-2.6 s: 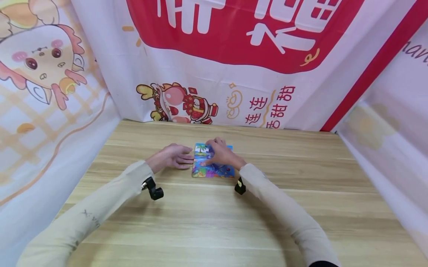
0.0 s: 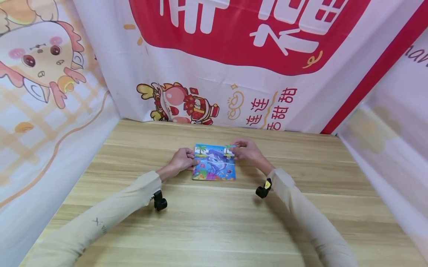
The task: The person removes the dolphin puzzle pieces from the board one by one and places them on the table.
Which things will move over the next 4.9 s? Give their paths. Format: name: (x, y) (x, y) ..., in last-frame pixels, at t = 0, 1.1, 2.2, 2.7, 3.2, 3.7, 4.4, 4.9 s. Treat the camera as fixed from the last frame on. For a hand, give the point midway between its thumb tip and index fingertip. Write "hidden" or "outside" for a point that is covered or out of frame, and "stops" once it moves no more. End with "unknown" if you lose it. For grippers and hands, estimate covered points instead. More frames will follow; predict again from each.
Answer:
palm tree corner puzzle piece: (229, 152) (242, 153) hidden hidden (242, 153) stops
sky and dolphin head puzzle piece: (215, 151) (215, 151) (215, 151) (215, 151) (215, 151) (214, 152) (239, 163) (252, 158)
right hand: (227, 147) (239, 151) (221, 149) (212, 153) (212, 152) (211, 149) (237, 159) (251, 154)

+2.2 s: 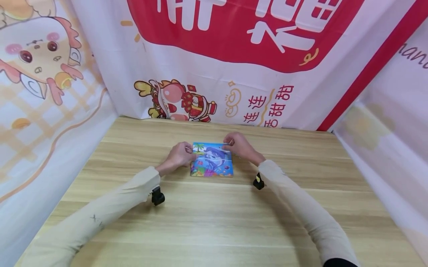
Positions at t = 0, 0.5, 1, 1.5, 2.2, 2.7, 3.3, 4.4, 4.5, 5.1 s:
sky and dolphin head puzzle piece: (212, 149) (212, 149) (213, 148) (212, 149) (237, 160) (249, 154) (257, 153) hidden hidden (256, 153)
right hand: (219, 146) (210, 150) (210, 149) (209, 146) (234, 156) (248, 151) (257, 151) (239, 152) (234, 153) (215, 154)

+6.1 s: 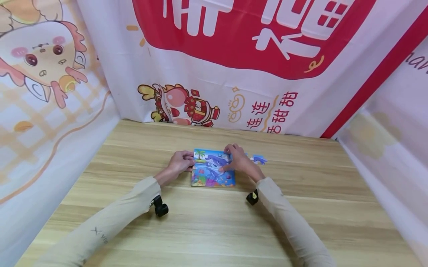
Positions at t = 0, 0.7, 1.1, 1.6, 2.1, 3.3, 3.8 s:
blue sky corner puzzle piece: (225, 156) (226, 158) (225, 161) (245, 169) (271, 164) (276, 162) hidden
right hand: (219, 160) (221, 155) (224, 157) (245, 164) (271, 159) (273, 157) (251, 160)

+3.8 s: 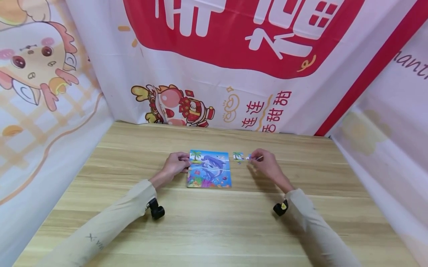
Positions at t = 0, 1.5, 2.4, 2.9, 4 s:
blue water edge puzzle piece: (195, 168) (195, 168) (197, 162) (212, 163) (241, 171)
right hand: (247, 160) (194, 168) (198, 162) (214, 159) (240, 167)

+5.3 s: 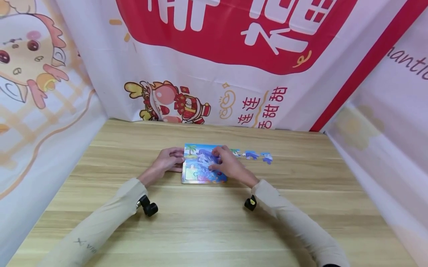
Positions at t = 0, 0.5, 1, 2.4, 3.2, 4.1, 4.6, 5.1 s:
dolphin belly puzzle piece: (205, 163) (205, 163) (205, 162) (242, 171) (255, 168) stops
right hand: (207, 160) (201, 165) (202, 164) (241, 165) (253, 163) (241, 161) (218, 164) (214, 167)

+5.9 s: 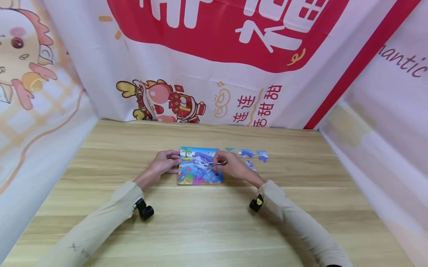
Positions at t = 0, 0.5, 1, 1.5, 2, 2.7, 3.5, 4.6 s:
dolphin tail edge puzzle piece: (217, 164) (216, 163) (232, 173) (263, 168) stops
right hand: (211, 166) (211, 161) (230, 169) (261, 164) (265, 163) (263, 163) (218, 170) (184, 174)

